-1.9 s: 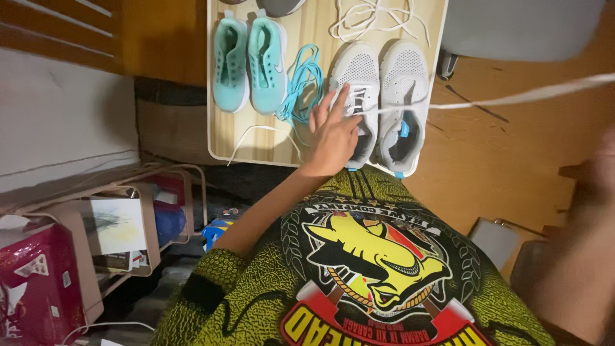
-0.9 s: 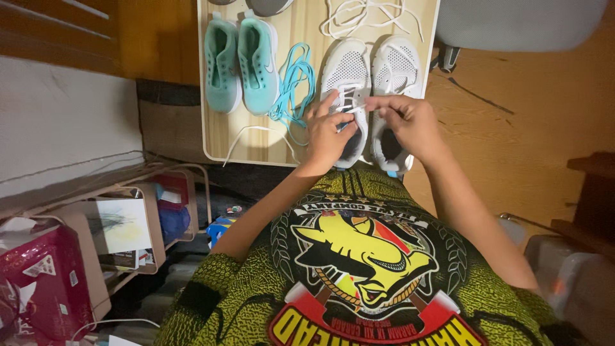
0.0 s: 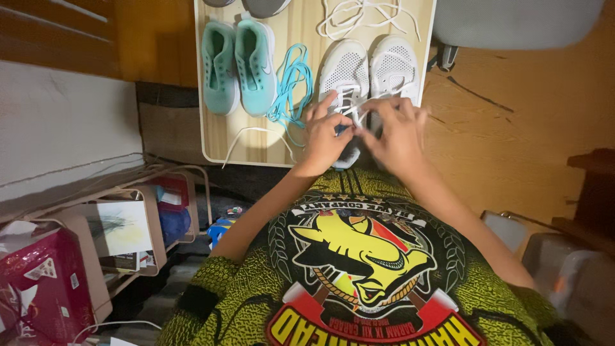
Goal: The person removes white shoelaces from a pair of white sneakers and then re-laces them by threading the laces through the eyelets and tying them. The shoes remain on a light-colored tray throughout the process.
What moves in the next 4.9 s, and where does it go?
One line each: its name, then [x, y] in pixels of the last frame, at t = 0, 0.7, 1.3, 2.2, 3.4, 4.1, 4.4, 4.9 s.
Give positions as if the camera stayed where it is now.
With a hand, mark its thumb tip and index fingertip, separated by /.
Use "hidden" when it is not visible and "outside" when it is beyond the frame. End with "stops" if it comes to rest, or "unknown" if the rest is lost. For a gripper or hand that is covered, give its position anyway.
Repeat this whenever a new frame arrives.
white mesh sneaker: [343, 98] [348, 100] [355, 102] [347, 101] [349, 88] [345, 92] [346, 93] [338, 91]
white shoelace: [352, 107] [310, 98] [326, 147] [342, 104] [348, 90] [356, 81] [397, 73] [376, 77]
left hand: [353, 131]/[350, 125] [178, 102]/[192, 90] [242, 214]/[251, 210] [329, 115]/[327, 86] [336, 112]/[331, 75] [333, 111]/[333, 72] [329, 110]/[330, 71] [329, 112]/[337, 78]
right hand: [360, 134]/[368, 114] [369, 133]/[379, 127] [389, 119]/[393, 109] [356, 103]/[349, 96] [350, 84]/[352, 86] [390, 71]/[389, 77] [521, 39]/[508, 49] unknown

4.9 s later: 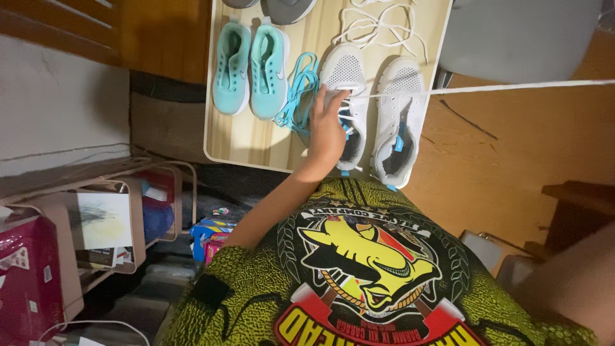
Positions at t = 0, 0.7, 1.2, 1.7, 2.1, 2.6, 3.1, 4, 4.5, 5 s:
white shoelace: [386, 94] [361, 96] [348, 103] [344, 100] [349, 101] [349, 99] [350, 99] [344, 111] [346, 86] [368, 81]
left hand: [334, 124]/[346, 91] [349, 149]/[345, 123] [354, 144]/[354, 121] [355, 138]/[355, 117] [353, 127]/[356, 123] [349, 117]/[358, 122] [350, 114]/[358, 117] [348, 115]/[355, 118] [369, 136]/[371, 126] [366, 118]/[370, 116]

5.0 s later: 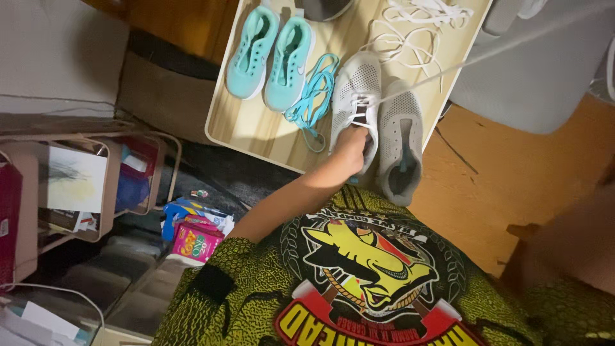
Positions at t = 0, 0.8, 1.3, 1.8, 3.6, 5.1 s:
white shoelace: [394, 95] [364, 110] [355, 118] [354, 114] hidden [359, 108]
left hand: [367, 128]/[370, 126] [369, 142]/[368, 122] [367, 140]/[366, 128] [355, 122]/[361, 123] [357, 128]/[355, 122] [355, 131]/[351, 131]
right hand: [470, 11]/[467, 10] [361, 94]/[359, 90] [358, 110]/[350, 106] [361, 104]/[348, 96] unknown

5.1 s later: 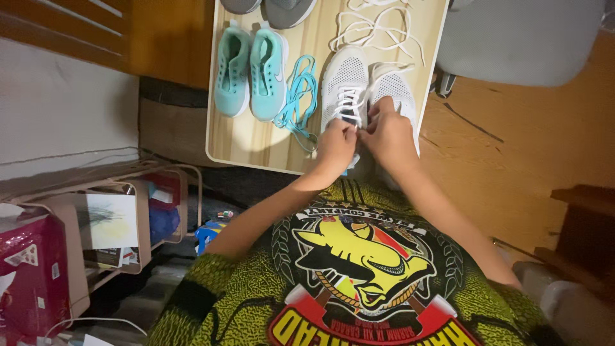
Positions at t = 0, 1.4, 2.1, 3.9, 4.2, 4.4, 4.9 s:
white shoelace: [350, 104] [341, 116] [342, 116] hidden hidden [345, 144] [342, 110]
left hand: [352, 128]/[348, 128] [319, 121]/[315, 121] [334, 128]/[337, 121] [338, 130]/[342, 98] [367, 122]/[367, 113] [366, 105]/[370, 116] [321, 53]/[340, 63]
right hand: [360, 132]/[374, 114] [367, 133]/[369, 123] [358, 137]/[356, 130] unknown

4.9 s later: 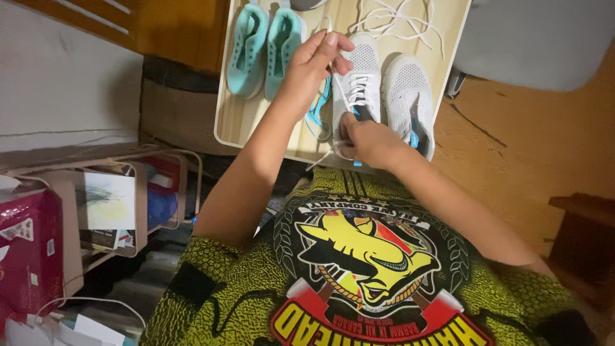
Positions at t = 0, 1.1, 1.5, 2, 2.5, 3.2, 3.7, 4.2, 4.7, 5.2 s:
white shoelace: [348, 98] [353, 73] [369, 64] [358, 74] [357, 106] [357, 107] [360, 89] [357, 89] [358, 95] [362, 100]
left hand: [330, 37]/[348, 49] [363, 34]/[369, 48] [371, 53]/[386, 38] [299, 60]/[305, 65] [303, 102]/[308, 72] [329, 84]/[327, 98] [356, 68]/[364, 60] [362, 82]/[364, 80] [359, 84]/[364, 80] [355, 103]/[358, 95]
right hand: [342, 152]/[350, 133] [384, 56]/[383, 65] [374, 59]/[371, 41] [451, 69]/[448, 69] [416, 113]/[410, 92] [394, 102]/[391, 112] [376, 72]/[366, 68] [369, 77]/[378, 73] [367, 90]/[371, 84] [370, 86]/[368, 84]

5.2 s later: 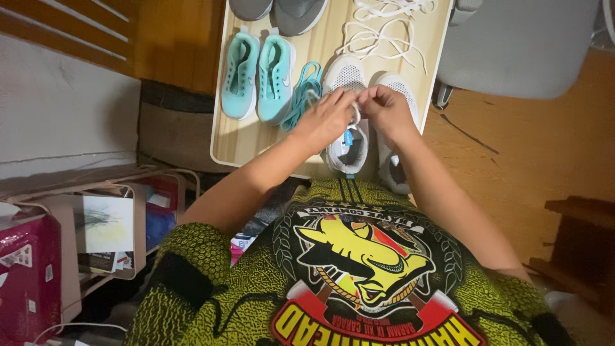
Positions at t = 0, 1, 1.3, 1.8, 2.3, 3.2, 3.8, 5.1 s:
white mesh sneaker: [346, 115] [346, 115] [346, 115] [346, 115] [348, 97] [350, 107] stops
white mesh sneaker: [398, 133] [398, 133] [398, 133] [398, 133] [400, 112] [400, 104] stops
white shoelace: [381, 40] [381, 40] [381, 40] [381, 40] [381, 40] [385, 24] [380, 24] outside
left hand: [347, 115]/[350, 108] [311, 118]/[310, 115] [303, 119]/[303, 119] [338, 136]/[310, 104] [330, 131]/[324, 94] [331, 98]/[317, 72] [409, 51]/[411, 50] [425, 1]/outside
right hand: [362, 98]/[359, 97] [398, 115]/[397, 110] [403, 116]/[402, 110] [415, 127]/[424, 93] [417, 144]/[409, 101] [434, 60]/[437, 53] [426, 48]/[431, 50] [434, 9]/[436, 8]

